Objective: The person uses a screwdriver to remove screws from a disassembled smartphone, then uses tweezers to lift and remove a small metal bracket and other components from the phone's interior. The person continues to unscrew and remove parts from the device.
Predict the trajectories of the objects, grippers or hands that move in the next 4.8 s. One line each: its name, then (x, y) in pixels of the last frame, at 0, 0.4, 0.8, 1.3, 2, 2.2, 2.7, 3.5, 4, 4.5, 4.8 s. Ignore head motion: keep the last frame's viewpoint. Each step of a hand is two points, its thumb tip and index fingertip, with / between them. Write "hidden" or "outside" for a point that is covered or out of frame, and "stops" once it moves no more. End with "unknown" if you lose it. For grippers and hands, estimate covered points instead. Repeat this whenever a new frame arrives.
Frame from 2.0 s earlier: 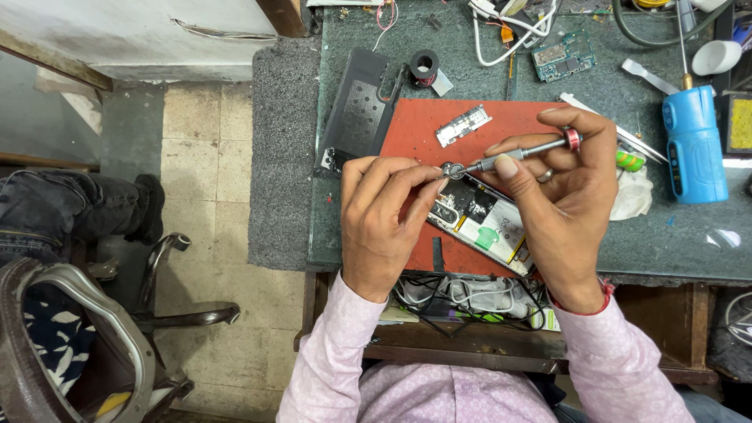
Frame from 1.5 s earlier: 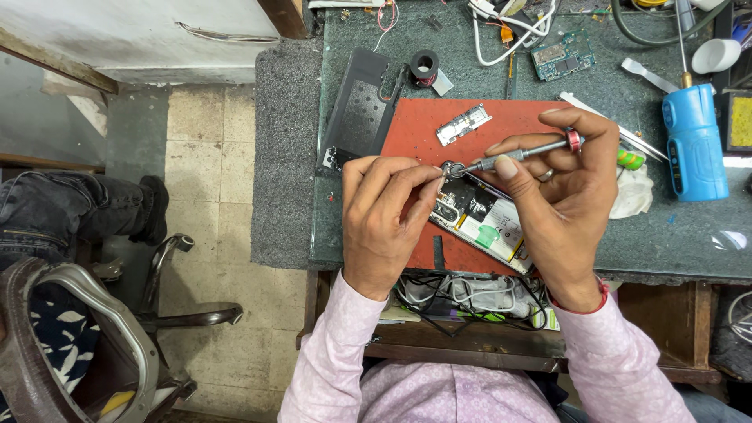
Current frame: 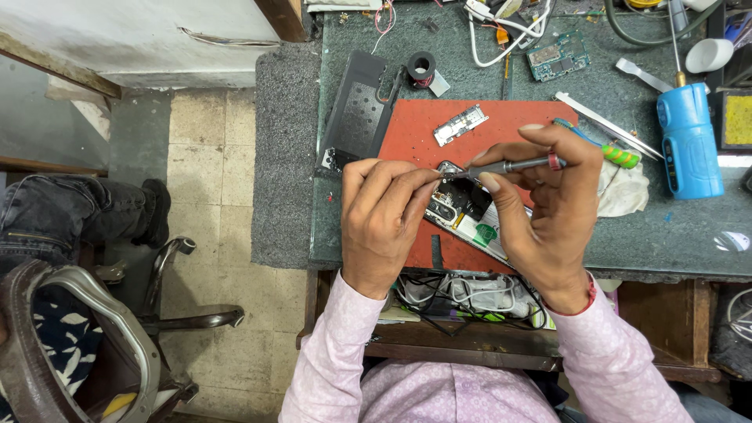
silver precision screwdriver with red cap: (508, 167) (503, 168) (514, 161) (512, 165) (507, 170) (505, 167) (480, 173) (450, 184) hidden hidden hidden
opened smartphone with exposed battery: (478, 216) (478, 217) (477, 216) (477, 215) (476, 216) (475, 214) (465, 216) stops
left hand: (434, 185)/(432, 173) (433, 187)/(433, 174) (433, 187)/(429, 177) (435, 187)/(431, 177) (436, 188)/(433, 178) (446, 198)/(432, 162) (440, 223)/(419, 178) (441, 222)/(418, 181) (440, 220)/(417, 179) stops
right hand: (486, 176)/(531, 141) (484, 177)/(528, 138) (496, 169)/(549, 128) (493, 172)/(546, 134) (488, 178)/(535, 138) (489, 173)/(537, 134) (468, 175)/(492, 133) (448, 183)/(441, 147) (441, 185)/(422, 162) (461, 182)/(422, 160) (441, 185)/(424, 162)

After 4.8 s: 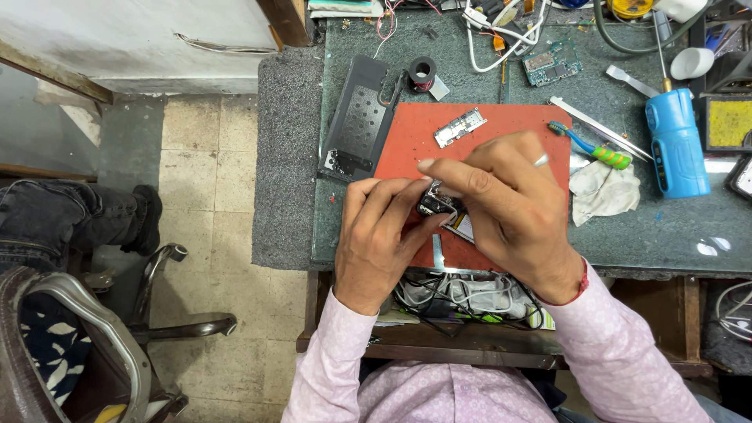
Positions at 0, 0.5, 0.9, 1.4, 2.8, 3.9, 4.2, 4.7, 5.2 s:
silver precision screwdriver with red cap: hidden (521, 118) (526, 123) (531, 132) (526, 168) (523, 176) (527, 169) (531, 159) (517, 157)
opened smartphone with exposed battery: (464, 221) (483, 219) (476, 216) stops
left hand: (442, 216)/(425, 179) (439, 213)/(424, 185) (406, 153)/(409, 136) (418, 173)/(415, 159) (422, 160)/(420, 165) (431, 167)/(429, 169) (418, 160)/(431, 159) (411, 169)/(412, 169) unknown
right hand: (446, 185)/(432, 161) (500, 125)/(545, 95) (504, 127)/(550, 101) (507, 139)/(557, 111) (507, 175)/(561, 154) (504, 183)/(557, 172) (510, 174)/(565, 163) (508, 165)/(570, 129) (502, 160)/(556, 114)

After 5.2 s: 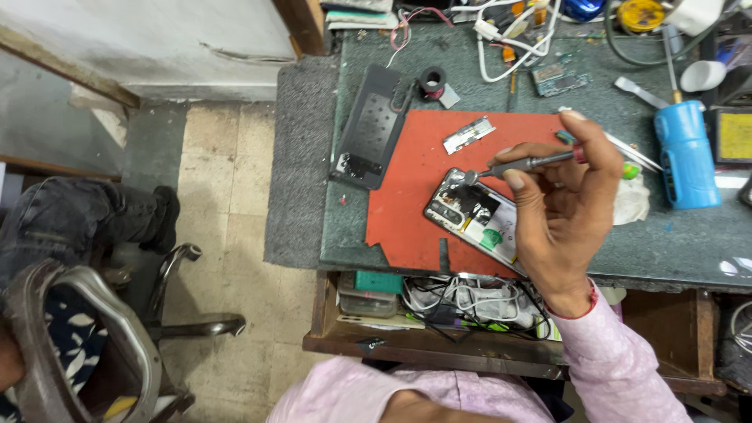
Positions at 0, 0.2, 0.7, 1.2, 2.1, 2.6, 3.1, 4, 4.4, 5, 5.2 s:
silver precision screwdriver with red cap: (528, 163) (529, 164) (495, 173) (486, 172) (466, 174) (470, 160) (477, 145) (526, 159) (526, 165) (540, 162) (543, 149)
opened smartphone with exposed battery: (482, 221) (482, 221) (482, 221) (479, 219) (483, 222) (483, 221) (484, 223) (496, 221) (504, 217) (498, 217) (492, 222)
right hand: (513, 166)/(569, 122) (511, 168)/(566, 124) (485, 176)/(512, 128) (478, 176)/(500, 127) (481, 168)/(465, 143) (473, 175)/(471, 122) (467, 155)/(495, 121) (507, 167)/(550, 127) (506, 178)/(552, 136) (517, 175)/(568, 123) (522, 161)/(575, 111)

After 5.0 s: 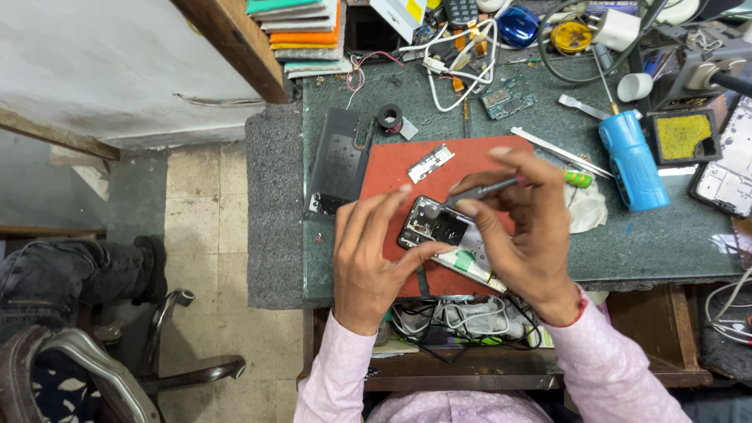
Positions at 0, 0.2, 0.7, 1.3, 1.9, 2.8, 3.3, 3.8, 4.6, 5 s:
silver precision screwdriver with red cap: (482, 192) (481, 180) (445, 188) (428, 189) (420, 200) (434, 166) (441, 174) (456, 180) (482, 193) (476, 195)
left hand: (439, 242)/(402, 194) (441, 250)/(395, 189) (441, 253)/(397, 191) (438, 248)/(396, 191) (376, 216)/(375, 183) (387, 216)/(376, 187) (395, 216)/(381, 194) (402, 214)/(397, 206) (411, 221)/(415, 208) (413, 223)/(413, 210)
right hand: (465, 205)/(498, 156) (467, 191)/(500, 146) (441, 196)/(445, 143) (438, 200)/(418, 155) (433, 197)/(407, 171) (428, 175)/(447, 142) (431, 182)/(453, 146) (445, 190)/(470, 151) (469, 203)/(501, 162) (463, 208)/(493, 167)

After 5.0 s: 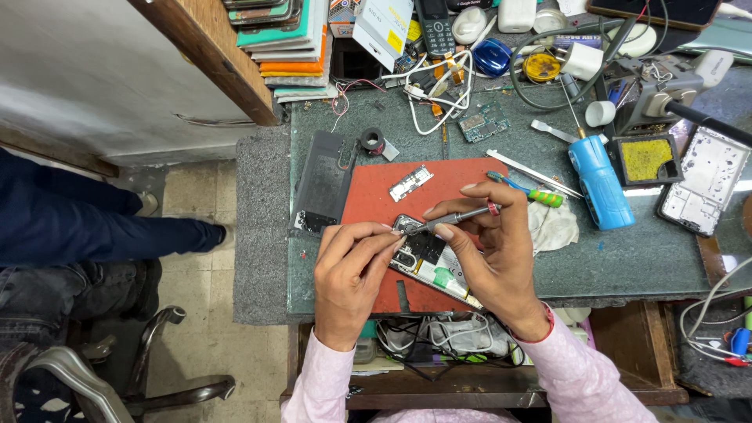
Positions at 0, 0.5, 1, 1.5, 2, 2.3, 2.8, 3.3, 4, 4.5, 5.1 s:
silver precision screwdriver with red cap: (454, 219) (449, 225) (447, 228) (445, 234) (451, 224) (463, 220) (443, 223) (427, 227) (421, 229) (421, 232) (506, 192)
left hand: (395, 245)/(395, 233) (394, 246)/(394, 234) (395, 247)/(394, 235) (395, 246)/(393, 236) (394, 247)/(385, 222) (381, 241)/(380, 219) (380, 241)/(379, 223) (380, 241)/(379, 223) (378, 242)/(379, 221) (379, 240)/(377, 220) (391, 193)/(393, 185)
right hand: (442, 230)/(469, 192) (438, 236)/(461, 199) (436, 239)/(459, 203) (433, 240)/(453, 213) (445, 231)/(468, 197) (459, 222)/(468, 188) (452, 228)/(442, 190) (432, 235)/(418, 196) (432, 228)/(412, 203) (432, 227)/(412, 205) (498, 196)/(534, 161)

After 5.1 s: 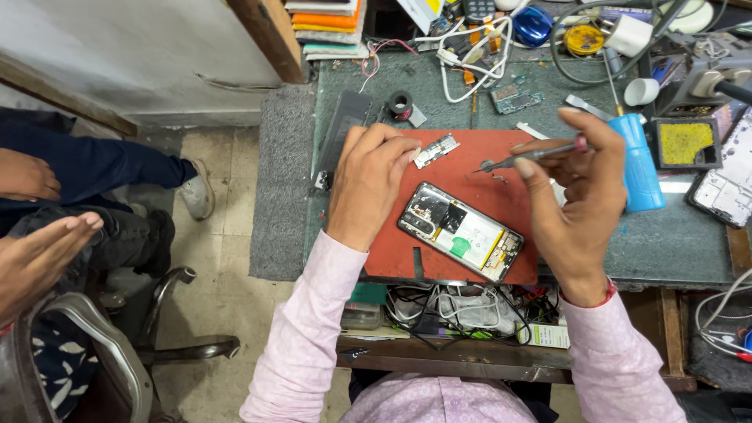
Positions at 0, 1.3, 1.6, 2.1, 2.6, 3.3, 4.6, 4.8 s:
silver precision screwdriver with red cap: (532, 155) (439, 92) (202, 178) (117, 266) (307, 220) (543, 163) (517, 179) (516, 181)
green circuit board: (515, 95) (381, 137) (181, 242) (104, 314) hidden hidden hidden hidden
left hand: (411, 152)/(414, 144) (400, 141)/(399, 130) (396, 143)/(395, 138) (394, 144)/(391, 135) (382, 125)/(378, 132) (443, 159)/(432, 159) (449, 174)/(444, 173) (451, 174)/(443, 174)
right hand: (523, 160)/(567, 121) (403, 108)/(415, 98) (173, 225)/(194, 210) (115, 316)/(125, 290) (407, 188)/(407, 123) (529, 164)/(609, 92) (511, 184)/(519, 171) (512, 184)/(513, 173)

